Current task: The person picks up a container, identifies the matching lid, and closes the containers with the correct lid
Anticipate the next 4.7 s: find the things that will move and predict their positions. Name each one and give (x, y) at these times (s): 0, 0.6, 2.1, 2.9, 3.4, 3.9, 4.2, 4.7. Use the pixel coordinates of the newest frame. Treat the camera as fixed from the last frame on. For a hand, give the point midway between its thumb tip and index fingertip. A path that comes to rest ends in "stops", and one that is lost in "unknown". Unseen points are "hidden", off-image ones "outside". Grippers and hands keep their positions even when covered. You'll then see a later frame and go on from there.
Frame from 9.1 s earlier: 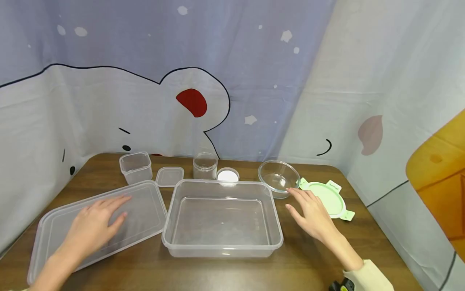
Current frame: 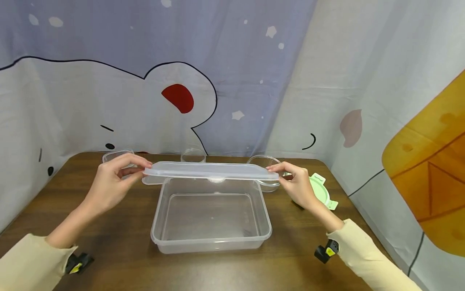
large translucent rectangular lid: (211, 171) (211, 189) (209, 203) (209, 203) (211, 202) (212, 203) stops
left hand: (150, 171) (152, 198) (155, 215) (160, 192) (163, 195) stops
right hand: (271, 174) (269, 197) (264, 196) (256, 187) (256, 186) (259, 188) stops

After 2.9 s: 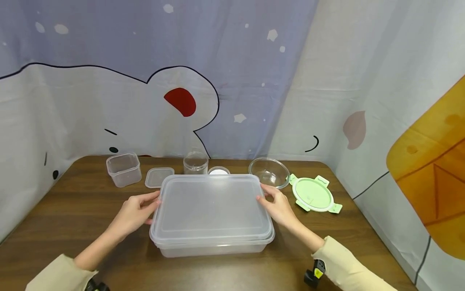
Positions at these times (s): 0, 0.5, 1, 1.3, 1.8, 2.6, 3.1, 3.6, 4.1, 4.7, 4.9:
large translucent rectangular lid: (211, 205) (213, 205) (214, 206) (214, 207) (215, 208) (211, 210) (211, 210) (211, 210) (211, 210) (210, 212) (210, 215)
left hand: (163, 195) (166, 197) (167, 198) (167, 199) (167, 200) (162, 202) (161, 203) (156, 189) (174, 174) (173, 180) (171, 183)
right hand: (258, 189) (258, 188) (261, 190) (262, 191) (263, 192) (260, 193) (259, 194) (259, 181) (245, 173) (245, 178) (244, 178)

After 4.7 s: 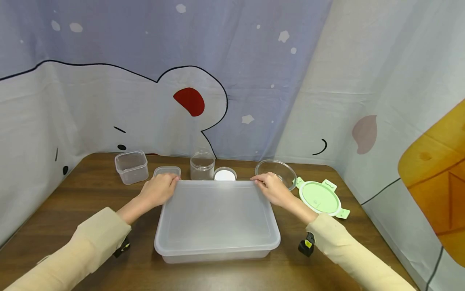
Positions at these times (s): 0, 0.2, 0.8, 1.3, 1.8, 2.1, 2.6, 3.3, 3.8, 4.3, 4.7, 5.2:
left hand: (180, 179) (178, 182) (179, 179) (180, 179) (180, 177) (183, 177) (190, 188) unknown
right hand: (252, 180) (251, 180) (252, 179) (251, 179) (252, 179) (247, 176) (246, 185) (245, 187) (248, 185) (254, 221) (258, 246) (258, 241)

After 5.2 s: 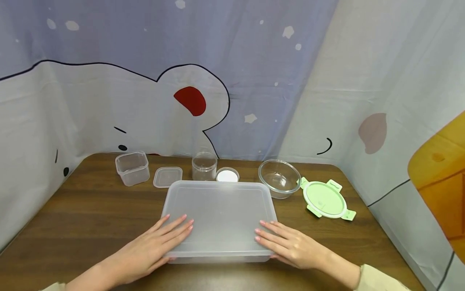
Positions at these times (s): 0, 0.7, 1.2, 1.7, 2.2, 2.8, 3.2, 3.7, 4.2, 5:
left hand: (186, 239) (186, 242) (176, 243) (173, 243) (173, 242) (160, 244) (165, 250) (165, 245) (163, 244) (169, 246)
right hand: (262, 246) (262, 245) (262, 244) (262, 244) (262, 243) (276, 224) (276, 231) (274, 235) (275, 236) (275, 240)

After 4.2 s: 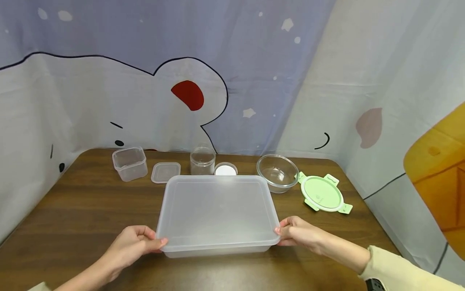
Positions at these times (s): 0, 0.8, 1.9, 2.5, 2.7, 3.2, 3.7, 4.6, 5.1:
large translucent rectangular lid: (218, 209) (218, 205) (217, 206) (219, 206) (218, 206) (218, 206) (218, 207) (205, 209) (187, 213)
large clear rectangular container: (218, 218) (218, 215) (217, 216) (219, 216) (218, 216) (218, 216) (218, 216) (205, 219) (188, 222)
left hand: (163, 239) (169, 241) (166, 206) (168, 207) (168, 207) (169, 207) (168, 208) (152, 206) (179, 220)
right hand: (274, 230) (273, 234) (273, 201) (271, 200) (270, 200) (269, 203) (268, 202) (259, 200) (240, 204)

